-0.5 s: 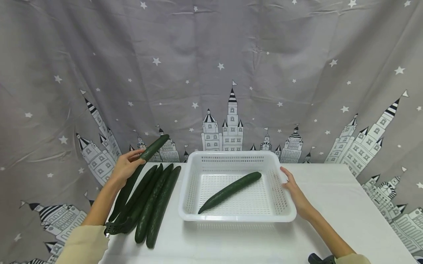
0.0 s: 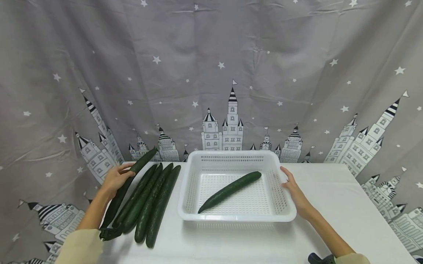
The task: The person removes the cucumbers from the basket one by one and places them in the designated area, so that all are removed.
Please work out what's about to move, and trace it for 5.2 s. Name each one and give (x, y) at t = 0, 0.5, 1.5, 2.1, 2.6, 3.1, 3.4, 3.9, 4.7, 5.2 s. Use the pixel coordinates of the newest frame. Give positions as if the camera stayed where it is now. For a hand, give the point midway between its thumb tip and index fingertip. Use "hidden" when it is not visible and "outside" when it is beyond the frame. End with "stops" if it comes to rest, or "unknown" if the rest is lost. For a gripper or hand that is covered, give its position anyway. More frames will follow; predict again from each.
long dark green cucumber: (124, 187) (123, 194) (124, 195) (120, 202) stops
long dark green cucumber: (229, 190) (229, 190) (229, 190) (229, 190) (229, 190) (229, 190) (229, 190) (230, 191) (221, 182) (195, 168)
left hand: (127, 168) (125, 176) (126, 174) (167, 162) (213, 179) (227, 181) (230, 180) (232, 185) (225, 169) (198, 155)

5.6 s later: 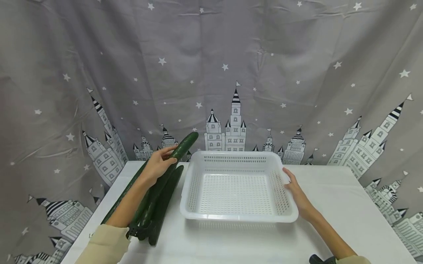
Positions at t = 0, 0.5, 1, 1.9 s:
long dark green cucumber: (167, 169) (136, 179) (122, 187) (116, 193)
left hand: (169, 152) (141, 159) (125, 166) (116, 177)

